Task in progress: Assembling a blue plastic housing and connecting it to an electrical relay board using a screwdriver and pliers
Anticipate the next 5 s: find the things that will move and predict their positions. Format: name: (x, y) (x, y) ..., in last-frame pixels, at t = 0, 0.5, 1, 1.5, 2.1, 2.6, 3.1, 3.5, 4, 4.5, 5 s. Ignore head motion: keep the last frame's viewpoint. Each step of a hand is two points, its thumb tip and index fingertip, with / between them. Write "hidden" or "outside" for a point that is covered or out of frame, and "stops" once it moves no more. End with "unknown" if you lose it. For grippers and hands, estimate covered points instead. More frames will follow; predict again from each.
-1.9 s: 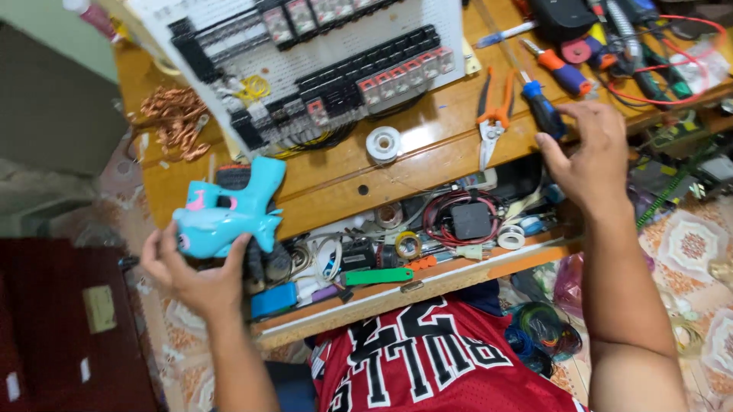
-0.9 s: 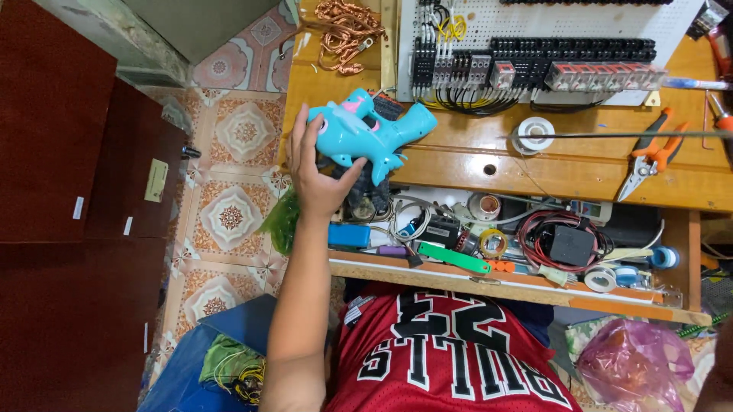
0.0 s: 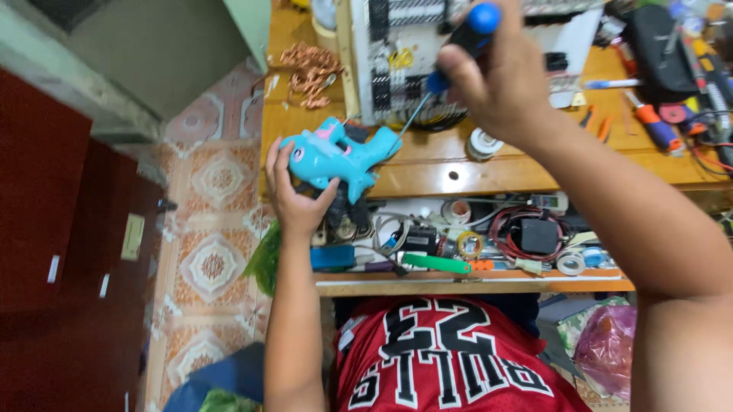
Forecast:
blue dolphin toy gun: (334, 160) (337, 159) (336, 158) (337, 155) (316, 148) stops
blue and black screwdriver: (444, 74) (438, 82) (439, 85) (433, 79) (433, 53) (424, 59) (421, 62) (427, 67) (421, 66) (417, 58) (390, 79)
left hand: (333, 178)/(290, 145) (333, 175)/(292, 142) (333, 175)/(294, 141) (340, 171)/(298, 140) (381, 157)/(375, 131) stops
right hand: (442, 49)/(464, 23) (427, 74)/(437, 54) (419, 49)/(456, 46) (424, 40)/(422, 22) (405, 70)/(424, 39) (421, 69)/(393, 21) (380, 78)/(410, 46) (429, 77)/(405, 40) (390, 73)/(404, 44) (398, 73)/(397, 32) (381, 115)/(390, 107)

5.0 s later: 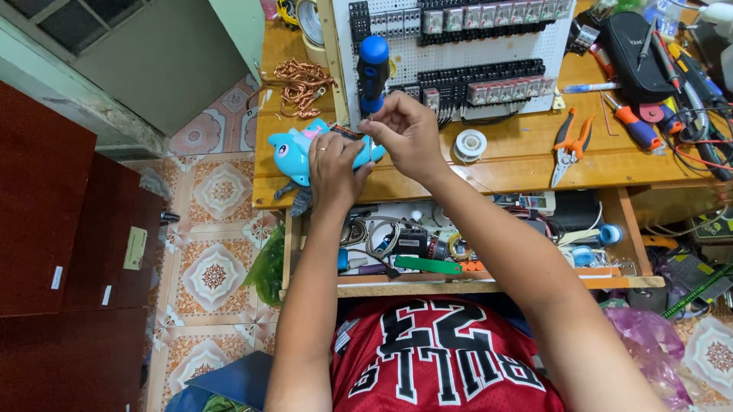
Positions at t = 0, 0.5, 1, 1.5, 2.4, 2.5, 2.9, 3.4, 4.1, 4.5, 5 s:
blue and black screwdriver: (372, 89) (383, 76) (375, 78) (375, 81) (391, 97) (394, 99) (399, 89) (384, 81) (407, 85) (412, 84) (628, 91)
left hand: (373, 164)/(363, 144) (372, 164)/(362, 142) (371, 166)/(362, 144) (369, 167)/(362, 144) (375, 148)/(352, 138) (371, 155)/(359, 144) (369, 163)/(360, 144) (360, 159)/(360, 146) (366, 167)/(364, 152) (372, 159)/(370, 158) (412, 150)/(406, 150)
right hand: (365, 123)/(374, 115) (367, 118)/(371, 110) (367, 119)/(366, 116) (373, 117)/(368, 120) (376, 126)/(373, 125) (382, 126)/(380, 129) (391, 117)/(380, 120) (367, 117)/(388, 117) (389, 111)/(378, 118) (391, 109)/(381, 118) (558, 108)/(537, 115)

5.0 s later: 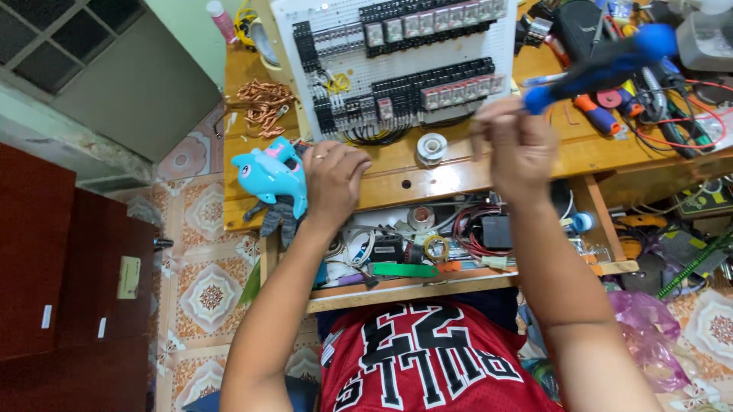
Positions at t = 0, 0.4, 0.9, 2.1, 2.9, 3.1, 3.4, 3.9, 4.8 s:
blue dolphin toy gun: (278, 176) (288, 174) stops
blue and black screwdriver: (561, 89) outside outside outside (343, 204) (332, 203) (328, 209) (330, 212) (552, 52)
blue plastic battery cover: (333, 162) (330, 162) (330, 162) (330, 162) (335, 167) (335, 167) (332, 172) (397, 140) (533, 72)
left hand: (373, 161)/(368, 162) (479, 143)/(480, 141) (561, 128)/(542, 140) (566, 156)/(564, 139) (298, 198)/(251, 162) (302, 207)/(251, 161) (309, 213)/(250, 158) stops
right hand: (498, 111)/(481, 119) (713, 175)/(688, 177) outside/(719, 237) (721, 227)/(701, 227) (368, 194)/(343, 166) (351, 181)/(328, 160) (345, 183)/(328, 165) (353, 184)/(331, 166) (544, 64)/(548, 49)

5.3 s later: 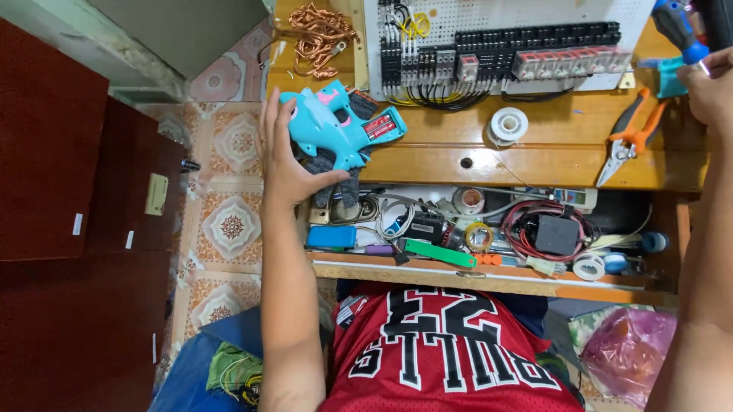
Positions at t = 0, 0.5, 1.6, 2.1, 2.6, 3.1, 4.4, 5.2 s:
blue dolphin toy gun: (336, 127) (335, 128) (322, 138) (323, 138) (320, 138) (320, 137) (326, 136) (325, 133)
blue and black screwdriver: (688, 44) outside (368, 107) (365, 105) (359, 112) (361, 107) (450, 71) (360, 87)
left hand: (348, 172)/(294, 99) (354, 174)/(295, 98) (336, 150)/(290, 105) stops
right hand: (679, 64)/(699, 62) (716, 66)/(712, 64) (377, 132)/(388, 111) (370, 130)/(387, 114) (367, 135)/(385, 115) (367, 132)/(383, 118) (428, 92)/(411, 103) (374, 133)/(378, 136)

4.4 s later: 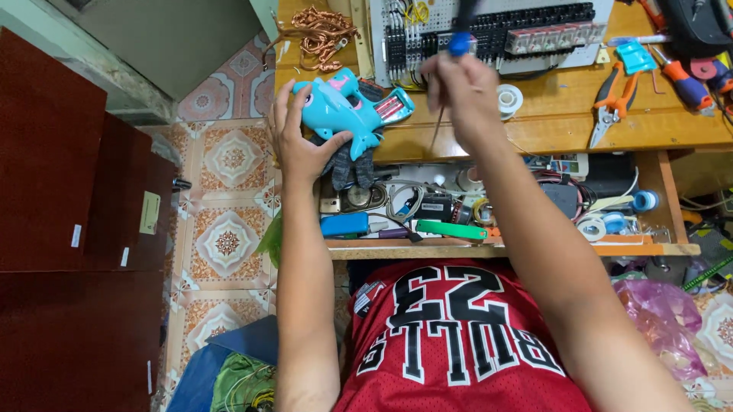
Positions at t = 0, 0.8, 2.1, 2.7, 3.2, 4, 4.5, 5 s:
blue and black screwdriver: (460, 39) (369, 72) (361, 78) (362, 74) (354, 76) (355, 90) (361, 92) (360, 94)
right hand: (441, 60)/(425, 73) (384, 114)/(387, 117) (385, 116)/(389, 115) (386, 110)/(387, 111) (378, 116)/(383, 113) (374, 114)/(379, 101) (380, 111)/(388, 107) (387, 110)/(387, 107)

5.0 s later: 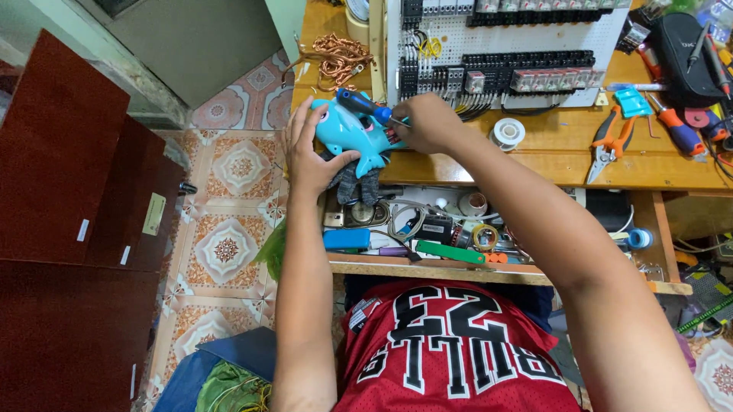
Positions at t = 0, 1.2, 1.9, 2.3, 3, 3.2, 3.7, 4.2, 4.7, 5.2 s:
blue dolphin toy gun: (353, 134) (350, 132) (358, 126) (358, 126) (358, 126) (358, 126) (339, 123) (342, 121) stops
blue and black screwdriver: (373, 111) (379, 113) (465, 121) (467, 147) (471, 147) (467, 148) (461, 144) (455, 147) stops
left hand: (362, 150)/(327, 104) (359, 149)/(323, 103) (344, 15)/(340, 5) outside (323, 31)/(326, 12) outside (385, 158)/(385, 131) (400, 152)/(401, 133) (394, 161)/(406, 134) (413, 156)/(412, 122)
right hand: (397, 128)/(397, 125) (391, 128)/(394, 111) (452, 148)/(445, 142) (460, 169)/(453, 163) (462, 171)/(466, 174) (460, 171)/(467, 177) (456, 171)/(455, 167) stops

